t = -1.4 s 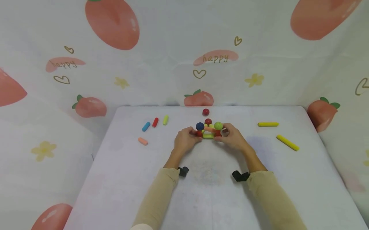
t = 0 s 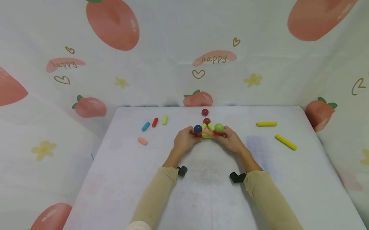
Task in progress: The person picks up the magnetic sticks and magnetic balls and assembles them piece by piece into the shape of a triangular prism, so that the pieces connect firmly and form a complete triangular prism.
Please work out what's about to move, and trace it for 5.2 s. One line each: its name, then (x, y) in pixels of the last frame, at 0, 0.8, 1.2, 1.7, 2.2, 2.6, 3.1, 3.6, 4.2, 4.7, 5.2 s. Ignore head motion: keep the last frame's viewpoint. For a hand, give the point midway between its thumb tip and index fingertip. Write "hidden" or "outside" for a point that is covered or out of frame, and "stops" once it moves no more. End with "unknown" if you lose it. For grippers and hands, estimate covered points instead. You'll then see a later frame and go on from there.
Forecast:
long peach magnetic stick: (208, 132) (209, 132) (209, 132) (209, 132) (209, 132) (209, 132) (204, 136) (203, 138) (202, 134) (200, 130) (196, 129)
short lime magnetic stick: (165, 120) (165, 119) (194, 115) (209, 125) (209, 127) (208, 127) (204, 131) (202, 130) (198, 129) (199, 122) (195, 121)
left hand: (197, 138) (164, 121) (190, 116) (208, 127) (208, 128) (203, 127) (192, 133) (193, 136) (198, 146) (195, 140) (194, 140)
right hand: (212, 136) (212, 136) (212, 135) (212, 135) (212, 135) (212, 135) (215, 137) (213, 129) (213, 138) (214, 141) (276, 134)

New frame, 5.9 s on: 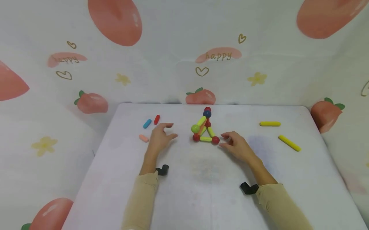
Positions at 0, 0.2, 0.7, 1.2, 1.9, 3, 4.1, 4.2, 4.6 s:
magnetic stick and ball assembly: (204, 130) (204, 129) (204, 130) (203, 129) (203, 129) (195, 129) stops
short peach magnetic stick: (144, 138) (145, 137) (148, 135) (205, 141) (210, 134) stops
red magnetic ball: (208, 109) (208, 109) (208, 109) (208, 109) (208, 109) (208, 109) (209, 128) stops
left hand: (172, 131) (150, 133) (150, 133) (205, 141) (201, 147) (187, 138) stops
right hand: (221, 141) (216, 141) (216, 141) (214, 141) (213, 141) (208, 114) (206, 130) (206, 132) (205, 134)

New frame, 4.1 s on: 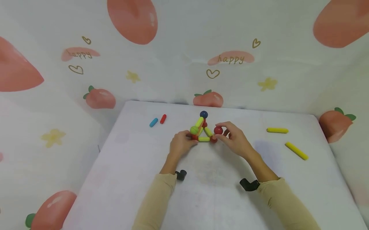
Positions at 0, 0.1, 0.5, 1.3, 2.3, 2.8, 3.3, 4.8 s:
magnetic stick and ball assembly: (203, 130) (203, 130) (204, 130) (206, 130) (210, 129) (211, 129) (211, 129) (207, 128)
long yellow magnetic stick: (296, 151) (296, 151) (296, 151) (296, 151) (296, 151) (296, 151) (289, 147) (211, 130)
right hand: (215, 132) (214, 134) (213, 136) (214, 139) (225, 136) (292, 143) (285, 145) (208, 132)

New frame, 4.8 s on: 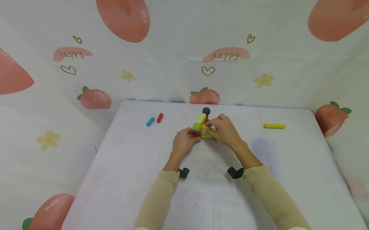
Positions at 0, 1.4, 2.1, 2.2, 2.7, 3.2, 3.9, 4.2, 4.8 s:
short blue magnetic stick: (150, 121) (150, 121) (150, 121) (150, 121) (150, 121) (190, 129) (173, 129) (185, 123) (207, 123)
left hand: (197, 136) (197, 136) (160, 119) (151, 118) (146, 121) (191, 116) (171, 129) (185, 123) (209, 124)
right hand: (204, 130) (214, 137) stops

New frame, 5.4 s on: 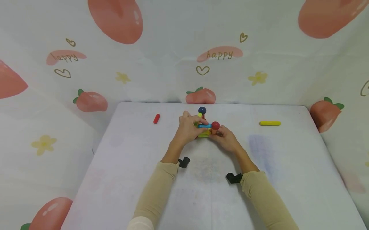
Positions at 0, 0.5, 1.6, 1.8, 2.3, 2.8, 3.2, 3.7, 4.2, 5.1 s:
short lime magnetic stick: (200, 116) (199, 119) (214, 117) stops
red magnetic ball: (216, 125) (214, 129) (200, 129) stops
short blue magnetic stick: (205, 127) (203, 128) (203, 120) stops
long yellow magnetic stick: (270, 123) (270, 123) (270, 123) (270, 123) (269, 125) (256, 120) (218, 119) (208, 127) (210, 129) (207, 127)
left hand: (206, 127) (193, 127) (200, 139) (198, 136) stops
right hand: (210, 136) (209, 140) (218, 135) (232, 131) (269, 126) (254, 122) (219, 122) (205, 127) (208, 129) (208, 130)

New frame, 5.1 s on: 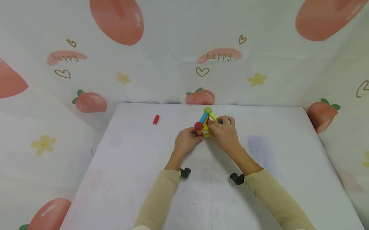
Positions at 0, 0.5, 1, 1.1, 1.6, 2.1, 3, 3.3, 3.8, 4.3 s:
short red magnetic stick: (156, 119) (156, 119) (156, 119) (156, 119) (156, 119) (156, 119) (156, 119) (156, 118) (163, 115) (208, 118)
left hand: (199, 136) (199, 136) (200, 136) (200, 137) (200, 136) (199, 135) (151, 121) (153, 120) (161, 116) (206, 119)
right hand: (208, 130) (208, 130) (207, 130) (209, 129) (215, 135) (214, 134) (218, 135) stops

